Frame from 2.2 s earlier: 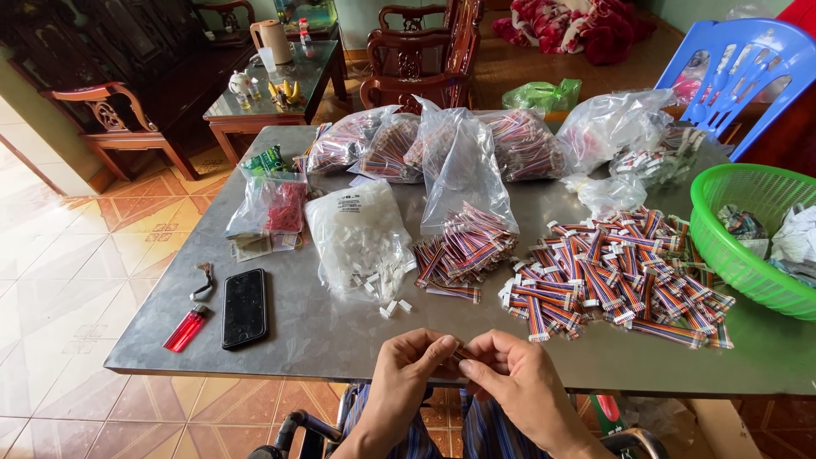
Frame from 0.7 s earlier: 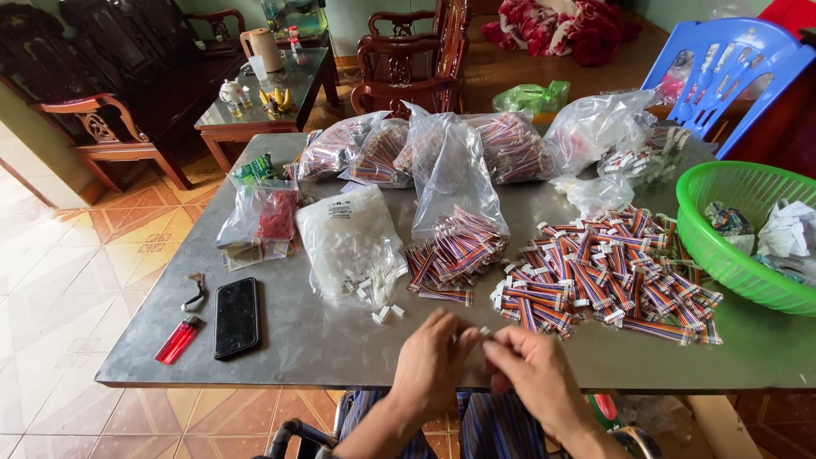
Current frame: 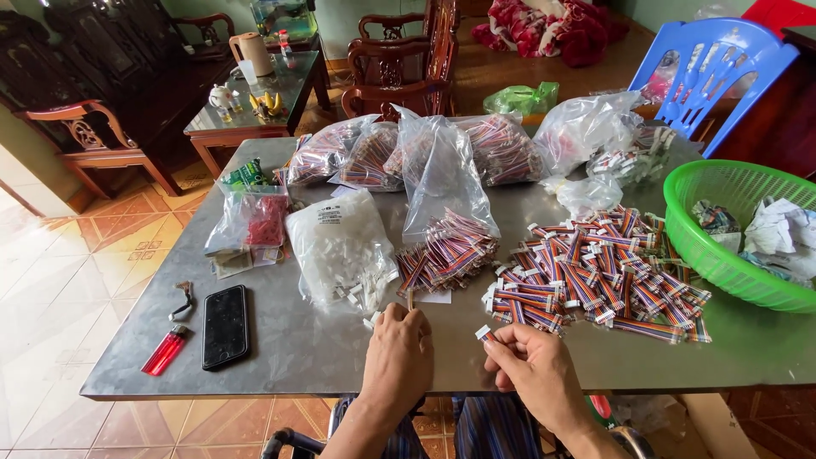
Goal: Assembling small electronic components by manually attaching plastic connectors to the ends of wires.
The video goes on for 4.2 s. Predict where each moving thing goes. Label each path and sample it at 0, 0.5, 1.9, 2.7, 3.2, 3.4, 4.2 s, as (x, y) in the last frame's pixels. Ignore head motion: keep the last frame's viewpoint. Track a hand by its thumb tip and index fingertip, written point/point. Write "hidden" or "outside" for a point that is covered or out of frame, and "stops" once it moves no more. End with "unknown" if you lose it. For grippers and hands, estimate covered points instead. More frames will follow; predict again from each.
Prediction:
striped ribbon cable with white connector: (490, 339) (486, 321) hidden hidden hidden hidden hidden
striped ribbon cable: (411, 301) (416, 320) (451, 373) (444, 367) (443, 368) (437, 360) (460, 347)
left hand: (422, 337)/(423, 334) (403, 353)/(408, 326) (448, 403)/(431, 370) (450, 367)/(441, 372) (445, 354)/(442, 364) (434, 346)/(433, 354) (406, 325)/(408, 324)
right hand: (488, 345)/(486, 360) (491, 327)/(485, 333) (442, 362)/(445, 367) (443, 380)/(436, 389) (441, 369)/(451, 387) (436, 363)/(435, 374) (464, 351)/(468, 367)

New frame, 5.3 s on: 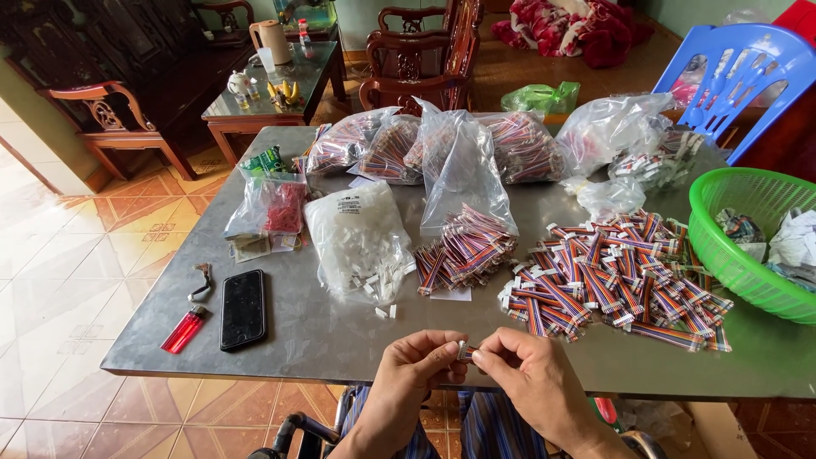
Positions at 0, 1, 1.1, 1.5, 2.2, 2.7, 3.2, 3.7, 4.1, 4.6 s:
left hand: (459, 345)/(467, 339) (460, 355)/(465, 345) (464, 360)/(471, 346) (461, 354)/(465, 347) (460, 349)/(467, 344) (459, 351)/(465, 341) (458, 351)/(464, 344) (459, 351)/(466, 341) (450, 342)/(456, 357) (452, 345)/(455, 359)
right hand: (475, 354)/(484, 375) (480, 358)/(489, 380) (480, 360)/(491, 378) (478, 352)/(482, 371) (473, 350)/(474, 368) (471, 359)/(481, 375) (467, 359)/(479, 377) (468, 354)/(474, 370) (460, 356)/(460, 368) (459, 360)/(453, 368)

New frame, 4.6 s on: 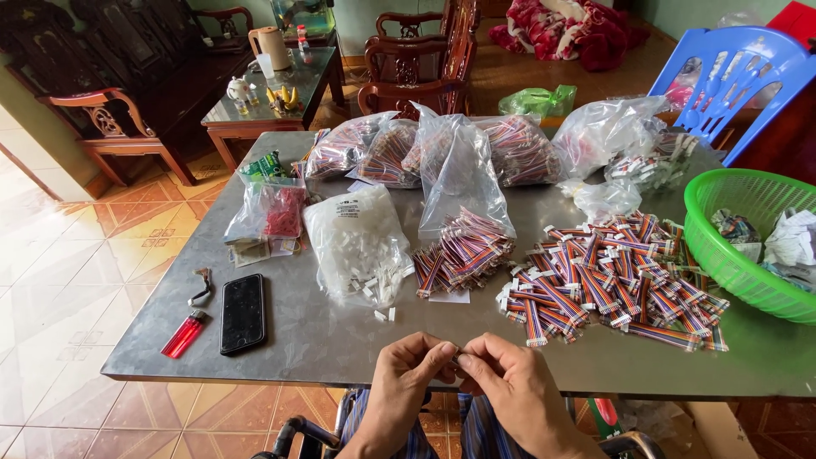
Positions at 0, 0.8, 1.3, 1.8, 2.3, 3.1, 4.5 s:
striped ribbon cable: (462, 356) (461, 355) (467, 351) (495, 340) (497, 324) (474, 341) (568, 287)
small white plastic connector: hidden hidden hidden (485, 330) (486, 318) (467, 336) hidden
striped ribbon cable: hidden hidden hidden hidden (425, 286) (452, 315) (476, 338)
left hand: (451, 345)/(454, 360) (453, 341)/(454, 361) (460, 341)/(456, 363) (434, 294)/(422, 276) (436, 301)/(427, 298) (462, 333)/(458, 352) (480, 371)/(459, 365)
right hand: (458, 360)/(453, 368) (457, 360)/(452, 373) (465, 358)/(460, 373) (488, 343)/(490, 359) (494, 332)/(490, 336) (473, 349)/(474, 361) (465, 339)/(479, 360)

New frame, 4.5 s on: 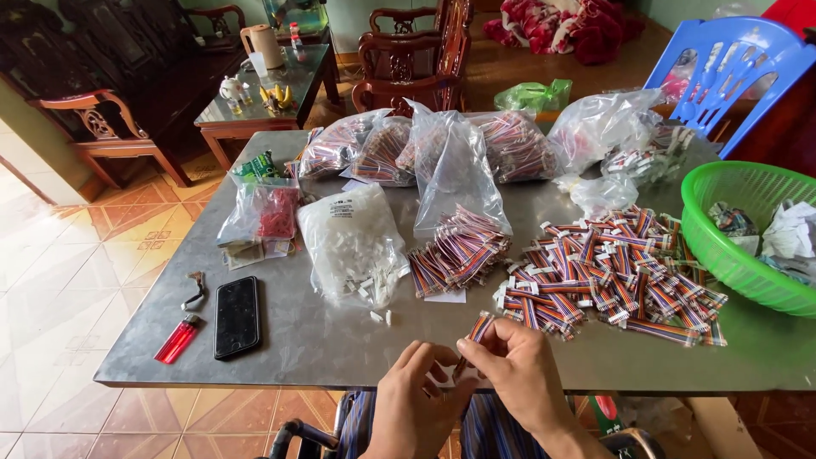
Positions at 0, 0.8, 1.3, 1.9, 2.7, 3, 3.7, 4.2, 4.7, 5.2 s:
striped ribbon cable: (473, 342) (469, 365) (464, 373) (457, 362) (469, 344) (462, 348) (465, 351) (470, 358) stops
small white plastic connector: (389, 317) (389, 317) (389, 317) (389, 317) (377, 316) (448, 342) (453, 347) (458, 355) stops
left hand: (477, 376)/(456, 369) (470, 397)/(466, 406) (464, 369)/(457, 373) (454, 349)/(449, 365) (427, 330)/(428, 321) (442, 338)/(448, 333) (450, 343)/(457, 337) (453, 352)/(460, 342) stops
right hand: (461, 343)/(476, 364) (462, 357)/(461, 360) (454, 381)/(453, 393) (458, 366)/(448, 368) (473, 349)/(479, 367) (467, 352)/(463, 361) (468, 353)/(471, 368) (471, 357)/(471, 378) (471, 356)/(477, 369) (472, 361)/(481, 380)

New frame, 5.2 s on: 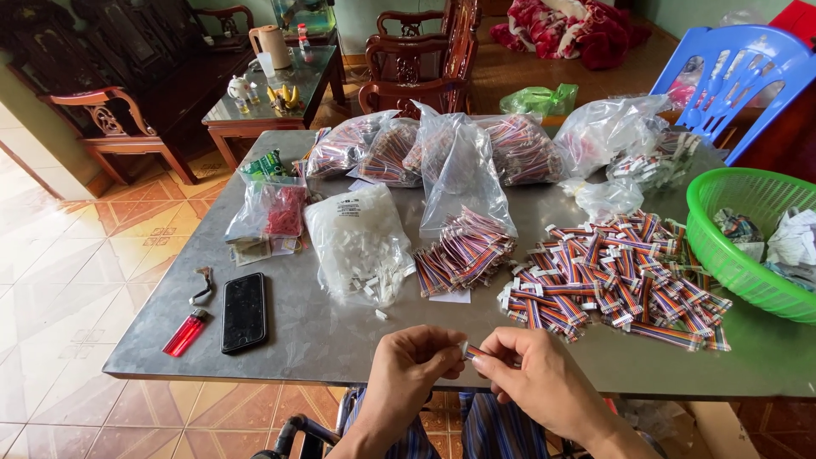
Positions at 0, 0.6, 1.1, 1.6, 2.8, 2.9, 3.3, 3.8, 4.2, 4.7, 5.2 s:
striped ribbon cable: hidden hidden hidden hidden (491, 249) (488, 256) (458, 313) (463, 336) (467, 362) stops
left hand: (462, 347)/(467, 341) (462, 351)/(470, 345) (455, 347)/(460, 361) (457, 344)/(457, 363) (443, 334)/(448, 338) (443, 335)/(447, 340) (464, 338)/(462, 344) (459, 364)/(461, 378) (470, 384)/(467, 395) (460, 365)/(455, 369) (464, 357)/(456, 367)
right hand: (476, 359)/(485, 378) (475, 361)/(479, 380) (463, 361)/(460, 370) (462, 365)/(460, 377) (503, 262)/(497, 255) (505, 265)/(501, 269) (456, 328)/(451, 336) (453, 356)/(451, 355) (459, 355)/(464, 365) (450, 373)/(446, 381) (462, 376)/(459, 383)

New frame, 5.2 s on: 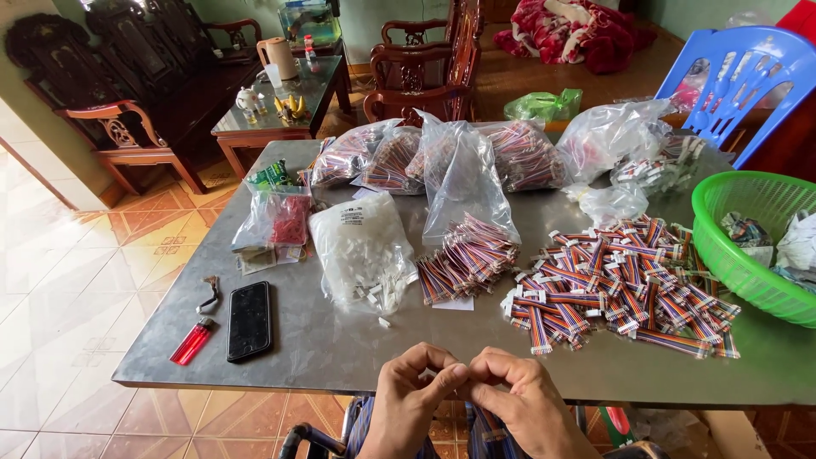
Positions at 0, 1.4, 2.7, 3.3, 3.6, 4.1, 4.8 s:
striped ribbon cable: (467, 375) (468, 356) (476, 369) (477, 367) (482, 363) (483, 367) (480, 371)
small white plastic connector: (384, 323) (452, 352) (464, 366) stops
left hand: (464, 367)/(457, 377) (447, 348)/(456, 343) (460, 357)/(469, 353) (463, 365)/(472, 357) stops
right hand: (464, 386)/(461, 393) (473, 363)/(468, 374) (476, 369)/(487, 393) (480, 370)/(488, 380) (483, 367)/(484, 376) (477, 375)/(490, 391) (474, 372)/(477, 384)

